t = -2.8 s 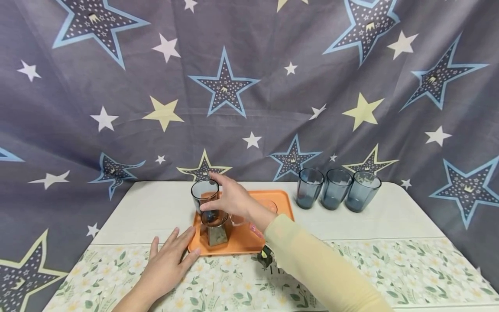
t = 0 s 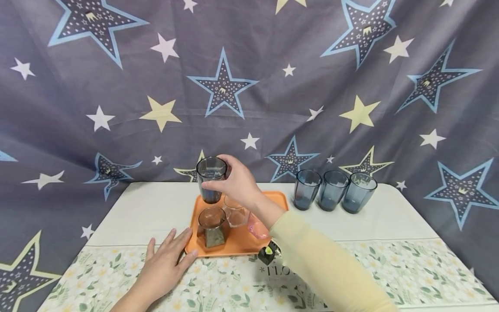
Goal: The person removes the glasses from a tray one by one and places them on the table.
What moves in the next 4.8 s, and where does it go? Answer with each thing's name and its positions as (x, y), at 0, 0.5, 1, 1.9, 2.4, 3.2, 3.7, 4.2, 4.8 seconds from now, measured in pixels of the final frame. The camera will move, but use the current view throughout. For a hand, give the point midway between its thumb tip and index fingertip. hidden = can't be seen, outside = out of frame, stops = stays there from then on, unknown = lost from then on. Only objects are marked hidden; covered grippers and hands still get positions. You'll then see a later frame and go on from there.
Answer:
tall blue glass: (211, 179) (234, 166) (279, 167) (358, 204) (382, 206) (396, 200) (395, 197) (391, 197) (388, 195)
right hand: (205, 171) (229, 155) (274, 157) (353, 189) (376, 192) (393, 185) (393, 183) (389, 184) (385, 183)

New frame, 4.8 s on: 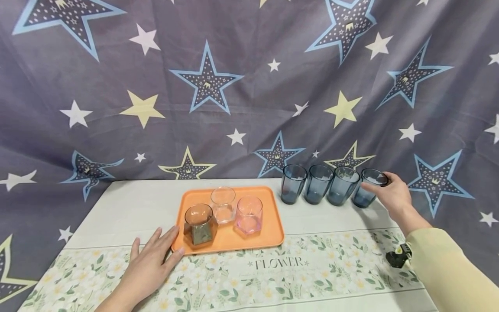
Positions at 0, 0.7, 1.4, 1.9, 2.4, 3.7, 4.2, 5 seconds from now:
right hand: (367, 176) (368, 170) (346, 161) (311, 165) (281, 174) (244, 200) (242, 206) (242, 207)

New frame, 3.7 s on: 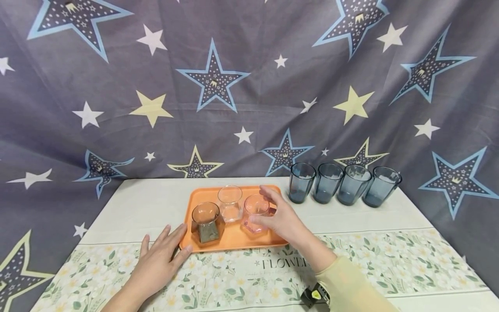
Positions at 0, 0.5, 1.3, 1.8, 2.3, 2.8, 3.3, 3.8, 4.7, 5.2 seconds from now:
short pink glass: (256, 214) (256, 214) (257, 213) (257, 213) (263, 210) (280, 205) (297, 206) (302, 209) (304, 212) (304, 213)
right hand: (250, 199) (249, 205) (248, 206) (248, 206) (256, 204) (272, 200) (289, 200) (296, 202) stops

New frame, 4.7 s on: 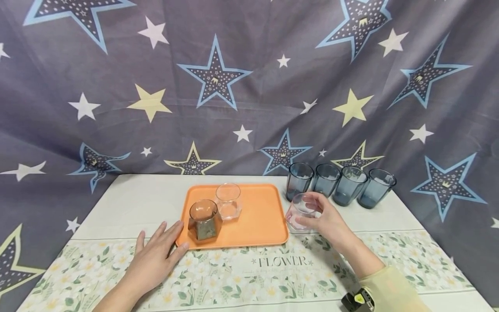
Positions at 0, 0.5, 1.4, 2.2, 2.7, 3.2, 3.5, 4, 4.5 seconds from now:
right hand: (296, 204) (296, 204) (296, 204) (292, 191) (263, 188) (236, 189) (230, 190) (224, 192) (222, 192)

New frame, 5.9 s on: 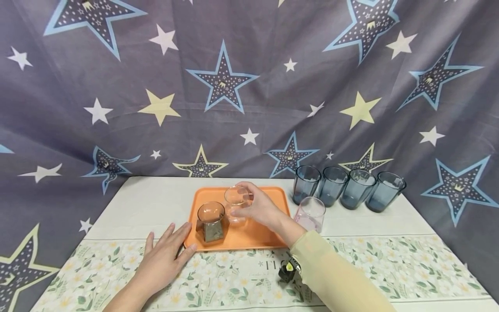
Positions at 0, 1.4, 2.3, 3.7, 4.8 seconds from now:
short clear glass: (238, 204) (272, 195) (329, 191) (347, 214) (345, 216)
right hand: (228, 198) (264, 189) (324, 183) (341, 206) (338, 208)

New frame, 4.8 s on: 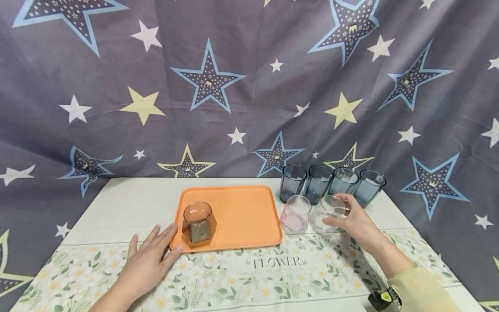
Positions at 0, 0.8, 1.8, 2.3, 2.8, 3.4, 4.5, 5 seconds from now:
right hand: (323, 206) (319, 189) (273, 185) (249, 191) (221, 198) (202, 206) (191, 215) (193, 213)

